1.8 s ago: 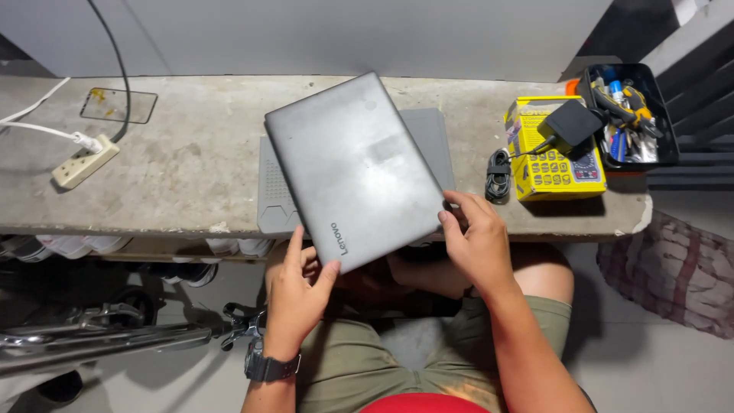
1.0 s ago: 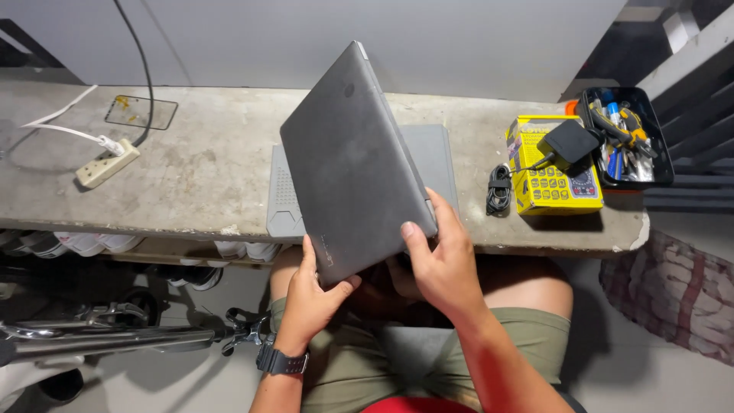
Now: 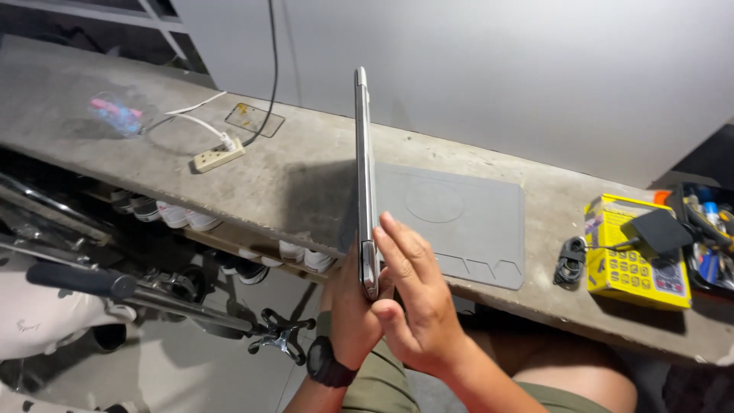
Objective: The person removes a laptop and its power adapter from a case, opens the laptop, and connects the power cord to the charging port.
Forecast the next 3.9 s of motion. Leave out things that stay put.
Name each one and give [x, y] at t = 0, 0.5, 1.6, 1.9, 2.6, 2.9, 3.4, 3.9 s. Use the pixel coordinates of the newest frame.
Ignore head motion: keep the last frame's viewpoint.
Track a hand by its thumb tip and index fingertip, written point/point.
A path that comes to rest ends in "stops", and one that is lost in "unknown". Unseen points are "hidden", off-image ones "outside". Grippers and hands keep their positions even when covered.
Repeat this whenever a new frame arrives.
gray Lenovo laptop: [365, 186] [376, 185] [431, 234] [421, 235] [426, 225] [425, 214] stops
left hand: [391, 271]/[378, 233] [392, 273]/[360, 231] [368, 261]/[373, 250] [384, 266]/[394, 287] [397, 262]/[401, 269] [417, 259]/[412, 243] [425, 262]/[419, 244] [423, 258]/[417, 242]
right hand: [384, 308]/[378, 234] [410, 84]/[421, 111] [536, 246]/[532, 238] [517, 207]/[503, 209] [512, 242]/[514, 222] [475, 263]/[464, 253] [452, 256]/[441, 234] [463, 238]/[454, 223]

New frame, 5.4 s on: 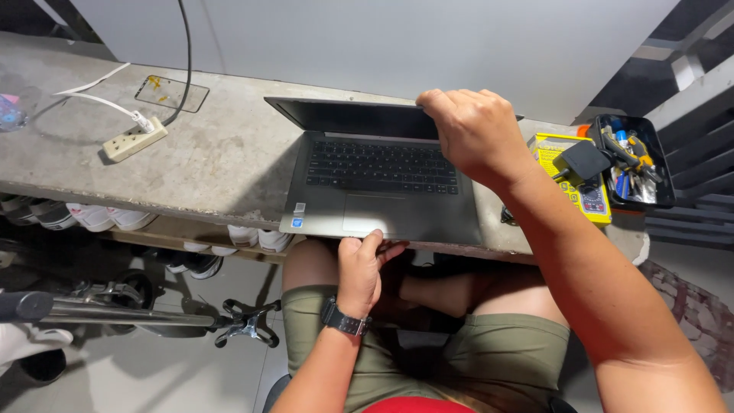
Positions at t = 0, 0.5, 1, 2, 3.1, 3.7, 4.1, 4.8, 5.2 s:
gray Lenovo laptop: [384, 166] [386, 155] [385, 144] [385, 134] stops
left hand: [384, 232]/[380, 227] [381, 237]/[378, 256] [381, 239]/[383, 254] [381, 242]/[394, 264] [384, 285]/[383, 278] [382, 300]/[381, 290] [414, 302]/[414, 290] [393, 170]/[397, 154] [334, 151]/[317, 138]
right hand: [437, 100]/[430, 110] [453, 79]/[436, 78] [450, 40]/[439, 38] [432, 2]/[456, 17] [354, 161]/[360, 141] [464, 159]/[486, 168] [433, 160]/[439, 150] [426, 189]/[434, 166] [423, 189]/[432, 167]

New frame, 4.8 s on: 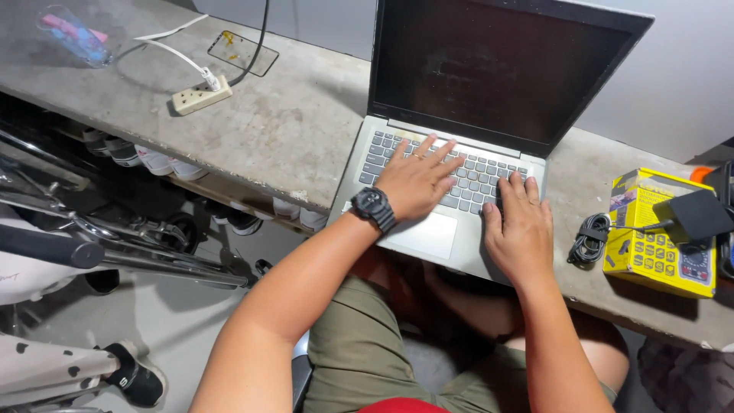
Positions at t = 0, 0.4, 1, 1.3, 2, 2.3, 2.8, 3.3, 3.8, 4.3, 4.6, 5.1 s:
black power adapter with cord: [700, 216] [700, 216] [700, 216] [700, 216] [700, 216] [700, 216] [701, 218] [690, 214] [662, 215] [676, 232] [672, 230] [631, 205]
left hand: [455, 178]/[463, 159] [395, 144]/[380, 125] [489, 204]/[485, 190] [498, 253]/[501, 243] [546, 258]/[517, 278] [599, 255]/[590, 215] [611, 264]/[616, 226] [600, 268]/[598, 223] [570, 225]/[580, 214] [588, 254]/[609, 227] [580, 229]/[587, 202] [460, 218]/[457, 199]
right hand: [488, 206]/[502, 181] [484, 205]/[500, 182] [510, 201]/[518, 185] [545, 229]/[530, 234] [665, 278]/[677, 266] [618, 275]/[627, 261] [618, 245]/[635, 245] [616, 251]/[620, 240] [628, 267]/[646, 244] [663, 263]/[706, 225] [651, 247]/[696, 220] [602, 223]/[665, 202]

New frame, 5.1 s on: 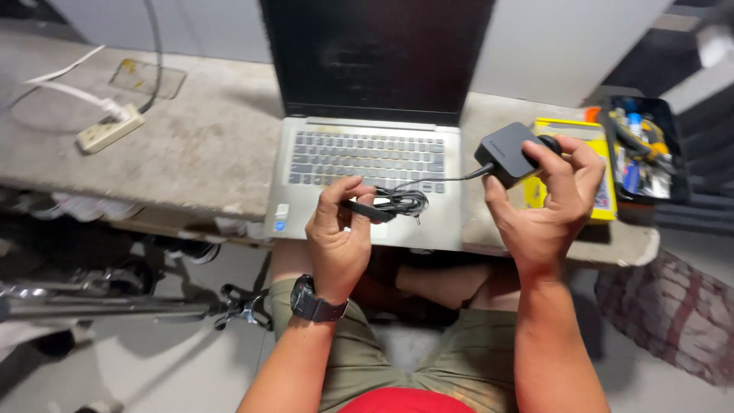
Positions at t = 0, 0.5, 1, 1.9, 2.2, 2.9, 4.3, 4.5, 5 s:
black power adapter with cord: [510, 153] [348, 128] [315, 60] [226, 154] [216, 157] [226, 156] [205, 163] [210, 162] [217, 160]
left hand: [367, 196]/[358, 179] [238, 258]/[232, 201] [277, 251]/[268, 230] [234, 269]/[228, 231] [239, 257]/[230, 246] [258, 243]/[265, 233] [249, 245]/[245, 218] [255, 263]/[251, 218] [271, 254]/[248, 209]
right hand: [491, 174]/[531, 143] [331, 163]/[341, 124] [288, 99]/[299, 61] [253, 169]/[239, 141] [244, 170]/[232, 146] [271, 269]/[274, 221] [348, 303]/[352, 313] [307, 264]/[302, 232] [279, 255]/[284, 255]

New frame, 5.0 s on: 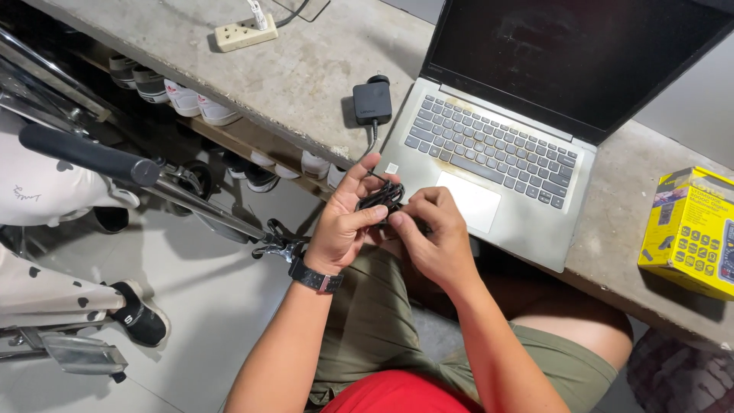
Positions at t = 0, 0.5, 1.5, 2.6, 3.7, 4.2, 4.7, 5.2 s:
black power adapter with cord: [372, 101] [368, 110] [354, 113] [408, 85] [345, 57] [335, 58] [336, 66] [331, 64]
cream power strip: [245, 33] [245, 33] [245, 33] [245, 33] [330, 59] stops
left hand: [390, 212]/[378, 160] [345, 191]/[350, 139] [367, 141]/[339, 96] [227, 62]/[184, 15] [322, 90]/[305, 57] [286, 97]/[275, 48] [284, 95]/[277, 51] [285, 95]/[280, 55]
right hand: [395, 215]/[397, 216] [407, 196]/[407, 197] [383, 213]/[376, 198] [410, 93]/[424, 59] [345, 57]/[350, 32] [337, 55]/[339, 42] [330, 68]/[336, 55] [308, 33]/[330, 26]

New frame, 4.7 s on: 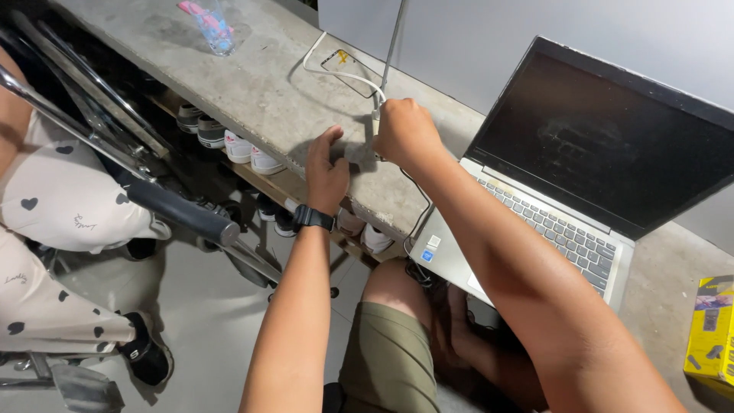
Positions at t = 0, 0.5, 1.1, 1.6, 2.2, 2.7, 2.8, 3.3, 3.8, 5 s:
left hand: [337, 161]/[339, 124] [337, 160]/[338, 126] [392, 276]/[395, 258] [453, 298]/[454, 293] [327, 231]/[346, 217] [369, 281]/[361, 292] [432, 311]/[439, 315] [459, 320]/[431, 332] [566, 353]/[560, 338] [463, 225]/[458, 227]
right hand: [383, 142]/[390, 132] [372, 116]/[389, 108] [475, 268]/[463, 253] [465, 338]/[471, 314] [575, 370]/[559, 360] [522, 358]/[504, 343] [496, 352]/[483, 342] [559, 369]/[544, 367] [550, 366]/[534, 341] [608, 315]/[627, 307]

